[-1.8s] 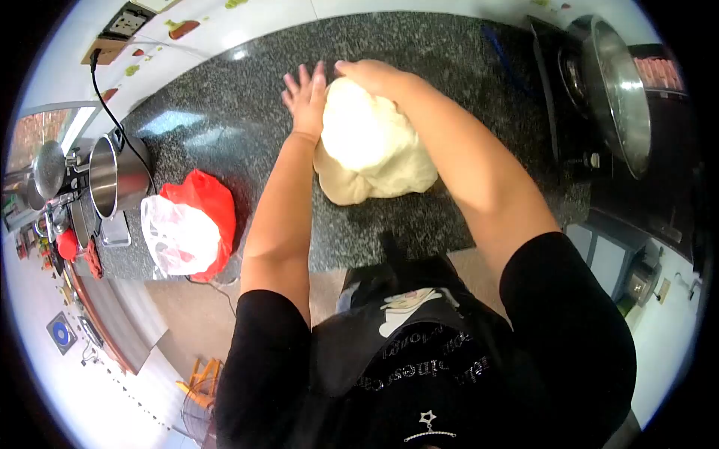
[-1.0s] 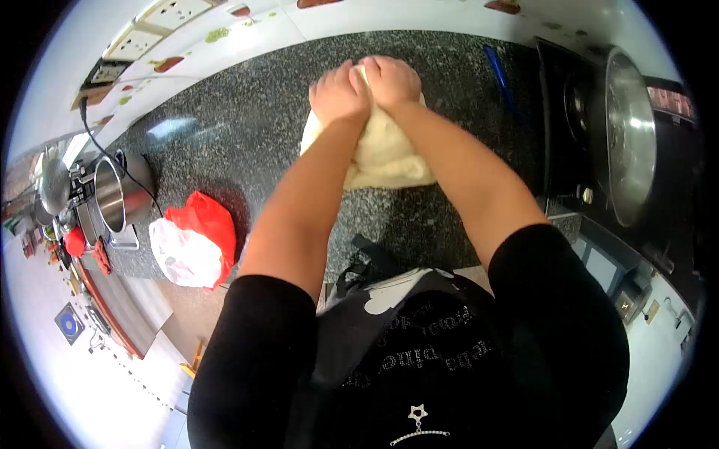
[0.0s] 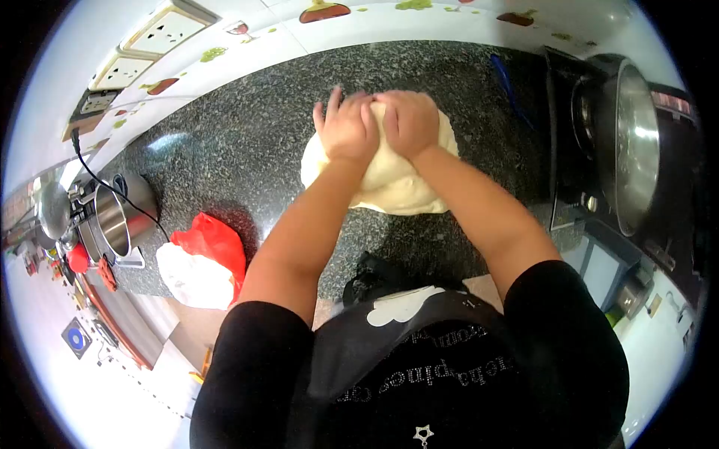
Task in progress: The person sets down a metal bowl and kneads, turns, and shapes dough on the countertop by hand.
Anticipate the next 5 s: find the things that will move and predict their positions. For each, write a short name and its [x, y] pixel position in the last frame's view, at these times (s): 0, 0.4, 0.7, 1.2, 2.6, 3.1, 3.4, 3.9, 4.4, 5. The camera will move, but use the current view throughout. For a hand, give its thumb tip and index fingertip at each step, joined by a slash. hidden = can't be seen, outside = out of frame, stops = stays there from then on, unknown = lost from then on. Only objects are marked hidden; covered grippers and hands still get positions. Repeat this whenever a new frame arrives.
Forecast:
large lump of pale dough: [382, 157] [382, 199] [383, 231] [374, 157] [402, 205] [355, 262] [354, 302] [344, 236] [343, 194] [362, 256]
left hand: [366, 107]/[369, 97] [388, 163]/[378, 158] [395, 232]/[388, 202] [364, 122]/[361, 96] [382, 183]/[370, 160] [282, 244]/[297, 216] [295, 252]/[342, 229] [336, 247]/[328, 224] [289, 154]/[296, 132] [364, 270]/[363, 245]
right hand: [383, 111]/[378, 100] [394, 163]/[392, 150] [397, 233]/[403, 207] [382, 114]/[379, 107] [488, 140]/[487, 115] [328, 308]/[318, 300] [340, 308]/[322, 304] [338, 232]/[329, 215] [328, 120]/[321, 134] [370, 254]/[368, 241]

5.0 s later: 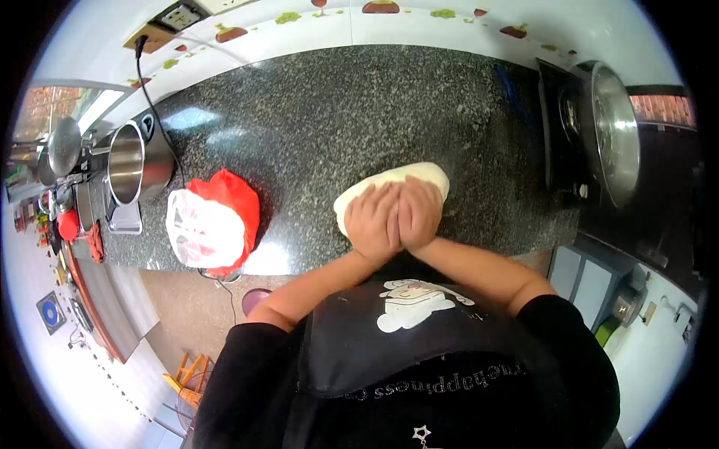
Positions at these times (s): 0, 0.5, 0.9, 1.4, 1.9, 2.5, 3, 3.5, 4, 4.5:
large lump of pale dough: [392, 200] [381, 142] [392, 185] [393, 178] [390, 145] [401, 157] [409, 211] [398, 189] [393, 140] [398, 190]
left hand: [394, 211]/[395, 187] [358, 97]/[354, 83] [379, 131]/[376, 135] [392, 221]/[391, 194] [373, 129]/[359, 109] [380, 192]/[342, 186] [398, 151]/[400, 144] [399, 214]/[395, 188] [376, 102]/[369, 83] [390, 173]/[389, 157]
right hand: [400, 198]/[397, 190] [370, 88]/[372, 96] [387, 145]/[393, 147] [396, 210]/[393, 182] [374, 125]/[370, 107] [399, 99]/[382, 98] [403, 233]/[385, 226] [402, 205]/[398, 178] [382, 91]/[379, 84] [398, 174]/[399, 159]

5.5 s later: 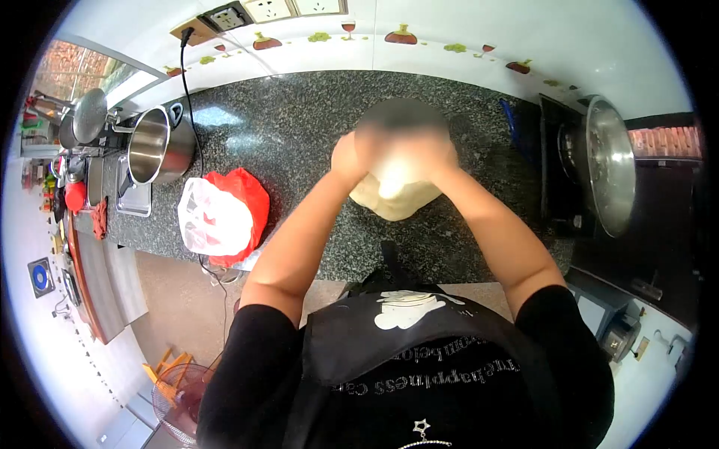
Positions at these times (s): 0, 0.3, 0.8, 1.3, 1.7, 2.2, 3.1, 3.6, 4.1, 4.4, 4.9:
large lump of pale dough: [397, 180] [399, 191] [391, 136] [395, 183] [397, 187] [397, 136] [405, 191] [397, 201] [388, 143] [392, 171] [403, 219]
left hand: [379, 144]/[376, 136] [390, 197]/[384, 176] [374, 95]/[368, 83] [392, 137]/[388, 146] [398, 203]/[396, 180] [387, 98]/[377, 94] [367, 164]/[358, 157] [396, 217]/[397, 201] [379, 134]/[379, 115] [382, 185]/[376, 152] [396, 230]/[395, 209]
right hand: [396, 137]/[402, 130] [408, 189]/[414, 172] [394, 96]/[403, 97] [414, 142]/[423, 152] [405, 202]/[408, 181] [397, 99]/[400, 90] [374, 228]/[389, 197] [401, 203]/[400, 185] [385, 118]/[378, 105] [393, 170]/[389, 155] [403, 229]/[400, 208]

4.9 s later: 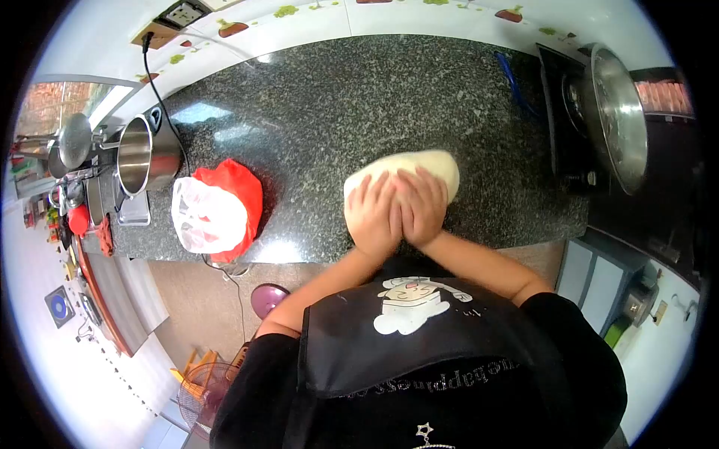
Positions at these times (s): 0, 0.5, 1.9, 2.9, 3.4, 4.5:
large lump of pale dough: [401, 189] [375, 118] [387, 109] [375, 191] [361, 124] [371, 123]
left hand: [395, 202]/[391, 179] [347, 94]/[347, 78] [348, 67]/[326, 57] [380, 194]/[378, 174] [353, 82]/[351, 70] [358, 112]/[353, 91]
right hand: [402, 200]/[396, 177] [357, 86]/[355, 70] [361, 52]/[370, 30] [389, 191]/[386, 168] [359, 80]/[362, 75] [366, 92]/[360, 85]

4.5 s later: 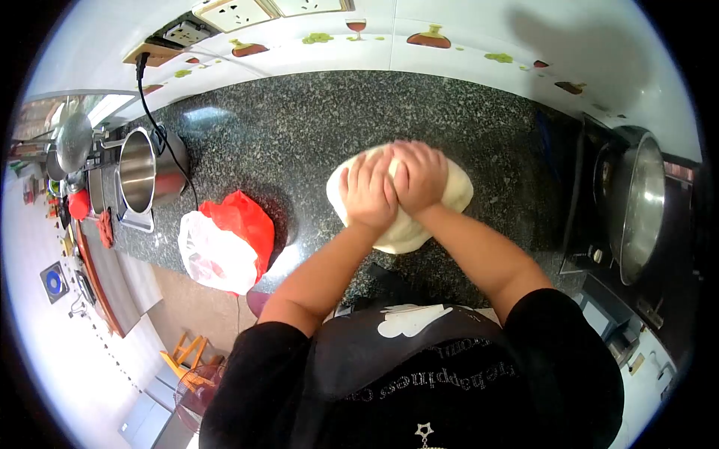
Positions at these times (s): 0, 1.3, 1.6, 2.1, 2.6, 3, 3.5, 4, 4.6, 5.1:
large lump of pale dough: [400, 196] [398, 182] [395, 159] [411, 253] [404, 185] [421, 201] [407, 254] [394, 208] [395, 229] [403, 238]
left hand: [388, 179]/[386, 154] [377, 158]/[374, 140] [365, 110]/[361, 101] [406, 266]/[404, 241] [392, 167]/[384, 141] [375, 194]/[389, 191] [424, 190]/[414, 190] [402, 213]/[400, 203] [389, 248]/[395, 214] [404, 264]/[398, 246]
right hand: [400, 161]/[395, 147] [384, 153]/[387, 138] [380, 110]/[382, 115] [414, 263]/[411, 239] [400, 156]/[395, 130] [478, 106]/[462, 96] [441, 194]/[419, 189] [397, 205]/[392, 175] [414, 195]/[404, 199] [408, 265]/[400, 241]

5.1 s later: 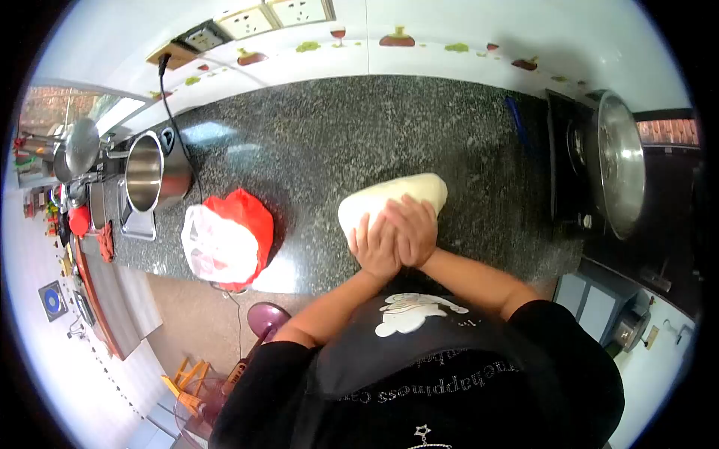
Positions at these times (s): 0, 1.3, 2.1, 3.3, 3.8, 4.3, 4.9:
large lump of pale dough: [392, 209] [390, 202] [387, 197] [396, 234] [373, 160] [394, 223] [354, 243]
left hand: [397, 236]/[389, 219] [391, 229]/[387, 211] [357, 146]/[354, 145] [397, 273]/[391, 246] [351, 127]/[326, 116] [323, 232]/[322, 213] [311, 236]/[311, 210]
right hand: [399, 230]/[389, 209] [395, 221]/[389, 202] [386, 149]/[396, 158] [401, 267]/[395, 248] [352, 149]/[344, 119] [455, 180]/[442, 166] [335, 254]/[321, 231]

